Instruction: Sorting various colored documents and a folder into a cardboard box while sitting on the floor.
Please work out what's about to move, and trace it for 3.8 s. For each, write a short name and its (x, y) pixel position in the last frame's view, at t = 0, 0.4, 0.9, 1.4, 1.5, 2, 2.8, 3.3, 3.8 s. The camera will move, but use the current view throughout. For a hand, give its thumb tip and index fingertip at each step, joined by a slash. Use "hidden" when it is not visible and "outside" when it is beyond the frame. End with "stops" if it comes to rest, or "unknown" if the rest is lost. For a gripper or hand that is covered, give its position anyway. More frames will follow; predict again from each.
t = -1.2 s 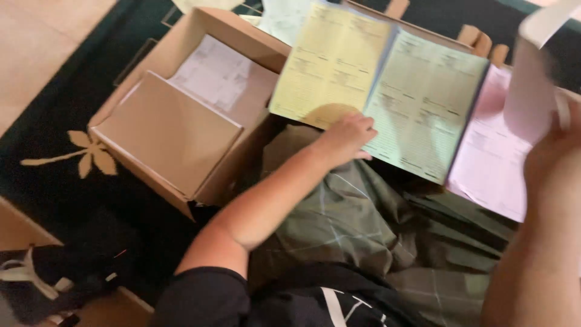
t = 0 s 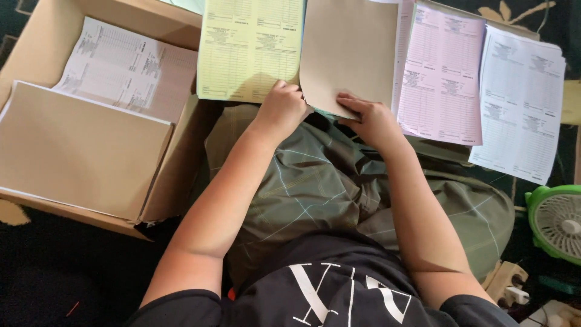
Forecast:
stack of papers with brown cover: (350, 55) (350, 53) (352, 37) (356, 39) (357, 40) (355, 49) (355, 45) (354, 53) (356, 46)
left hand: (310, 109)/(302, 114) (310, 116)/(305, 112) (311, 120)/(313, 109) (308, 109)/(314, 109) (306, 107)/(312, 110) (308, 104)/(306, 112) (317, 105)/(311, 112) (325, 94)/(320, 105) (214, 62)/(195, 56)
right hand: (342, 124)/(339, 102) (348, 119)/(339, 101) (354, 105)/(361, 115) (353, 106)/(353, 101) (356, 106)/(354, 101) (344, 117)/(344, 100) (348, 110)/(344, 98) (339, 114)/(341, 99) (355, 107)/(351, 97)

